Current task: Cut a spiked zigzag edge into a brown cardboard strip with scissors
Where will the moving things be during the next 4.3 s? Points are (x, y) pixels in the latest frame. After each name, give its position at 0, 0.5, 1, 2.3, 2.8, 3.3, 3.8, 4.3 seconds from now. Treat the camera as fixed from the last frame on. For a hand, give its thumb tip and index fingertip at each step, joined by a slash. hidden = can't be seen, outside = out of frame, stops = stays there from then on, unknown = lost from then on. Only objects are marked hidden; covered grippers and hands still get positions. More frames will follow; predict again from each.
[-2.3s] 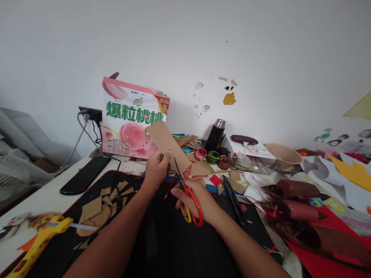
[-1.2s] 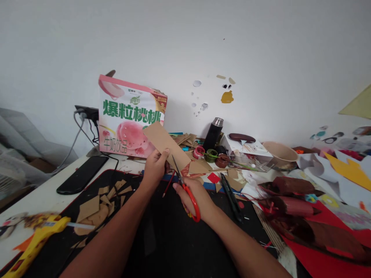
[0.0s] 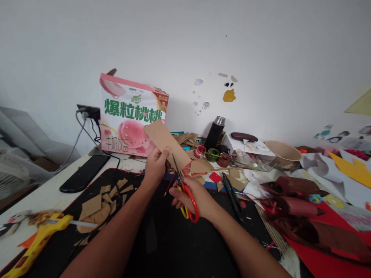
red and yellow scissors: (183, 188) (182, 188) (185, 190) (193, 177) (197, 175) (196, 175) (183, 184) (183, 187)
brown cardboard strip: (168, 144) (167, 145) (169, 146) (157, 140) (177, 152) (181, 150) (150, 137) (159, 135)
left hand: (171, 147)/(167, 155) (170, 147)/(166, 156) (173, 148)/(169, 157) (157, 141)/(153, 148) (181, 152)/(178, 156) (180, 152)/(174, 156) (152, 143)/(147, 143) (156, 141)/(156, 138)
right hand: (167, 191)/(173, 190) (166, 193)/(172, 189) (168, 187)/(177, 192) (182, 170)/(183, 177) (187, 167)/(189, 175) (184, 169)/(188, 177) (174, 183)/(172, 185) (170, 185)/(172, 190)

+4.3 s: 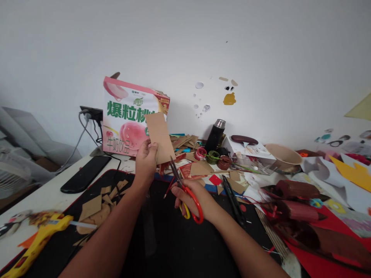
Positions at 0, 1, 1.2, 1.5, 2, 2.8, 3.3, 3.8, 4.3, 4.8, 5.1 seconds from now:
brown cardboard strip: (160, 137) (169, 141) (170, 141) (170, 141) (167, 140) (169, 141) stops
left hand: (157, 143)/(156, 140) (165, 145)/(167, 141) (166, 145)/(168, 142) (166, 145)/(168, 142) (163, 144)/(165, 142) (164, 145)/(167, 142) (165, 145)/(167, 143) stops
right hand: (170, 187)/(172, 192) (168, 190)/(171, 194) (168, 190)/(170, 194) (169, 189)/(171, 193) (169, 189)/(171, 192) (169, 189)/(171, 193) (168, 189)/(172, 193) (169, 187)/(175, 195) (169, 187)/(177, 196) (170, 188)/(179, 197) (168, 192)/(174, 195)

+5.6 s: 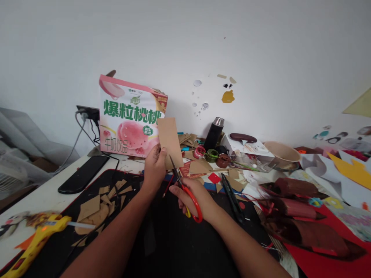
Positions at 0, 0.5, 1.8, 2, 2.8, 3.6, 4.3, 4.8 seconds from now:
right hand: (167, 187)/(174, 193) (170, 187)/(179, 195) (165, 190)/(172, 193) (166, 188)/(172, 194) (164, 199)/(175, 195) (167, 193)/(173, 193) (165, 202)/(172, 191) (165, 205)/(172, 192)

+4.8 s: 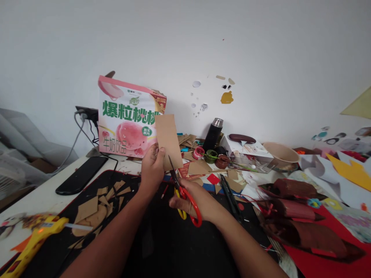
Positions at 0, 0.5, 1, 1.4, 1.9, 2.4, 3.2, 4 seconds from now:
brown cardboard strip: (169, 142) (165, 141) (153, 137) (161, 139) (168, 142) (170, 143) stops
left hand: (164, 147)/(167, 145) (161, 146)/(163, 143) (148, 142)/(150, 141) (156, 144)/(159, 142) (163, 147)/(166, 144) (165, 149)/(169, 145) stops
right hand: (164, 206)/(171, 193) (167, 191)/(173, 194) (170, 186)/(169, 188) (168, 188)/(168, 190) (171, 184)/(173, 190) (171, 183)/(176, 192) (170, 183)/(179, 193) (174, 186)/(179, 194)

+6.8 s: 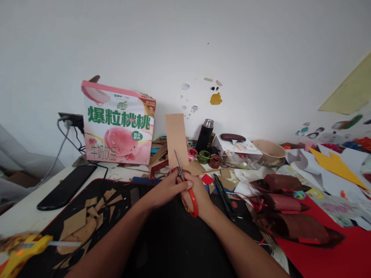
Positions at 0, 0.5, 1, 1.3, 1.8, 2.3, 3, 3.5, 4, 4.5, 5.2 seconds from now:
red and yellow scissors: (184, 183) (184, 184) (182, 183) (175, 190) stops
brown cardboard strip: (177, 142) (176, 143) (174, 142) (162, 148) (161, 149) (163, 151) (165, 152) stops
left hand: (192, 183)/(192, 181) (192, 184)/(194, 180) (157, 148)/(162, 150) (157, 150)/(156, 156) (155, 151)/(155, 156) (157, 152)/(157, 157) (158, 153)/(159, 158) stops
right hand: (171, 184)/(171, 184) (176, 181)/(175, 184) (171, 181)/(176, 188) (163, 192)/(168, 196) (156, 204)/(163, 197) (160, 196)/(164, 198) (160, 194)/(168, 199) (163, 189)/(170, 198) stops

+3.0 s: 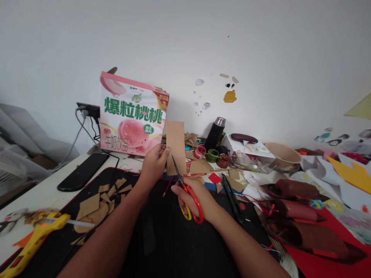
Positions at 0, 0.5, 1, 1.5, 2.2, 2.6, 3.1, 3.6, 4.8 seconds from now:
red and yellow scissors: (184, 188) (183, 188) (184, 188) (183, 188) (183, 188) (183, 188) (195, 178) (201, 173) (204, 171)
brown cardboard strip: (176, 147) (176, 148) (176, 148) (176, 149) (176, 149) (176, 149) (195, 137) (205, 133) (209, 132)
left hand: (170, 147)/(170, 153) (171, 147)/(170, 154) (170, 148)/(170, 154) (170, 148)/(170, 153) (171, 148)/(170, 154) (170, 148)/(170, 154) (170, 154)/(169, 161) (179, 175)/(181, 171) (180, 178)/(179, 178)
right hand: (170, 188)/(177, 193) (173, 183)/(179, 193) (172, 185)/(179, 194) (173, 185)/(179, 194) (173, 186)/(179, 194) (174, 186)/(180, 195) (184, 170)/(186, 181) (192, 166)/(193, 176) (196, 164)/(195, 173)

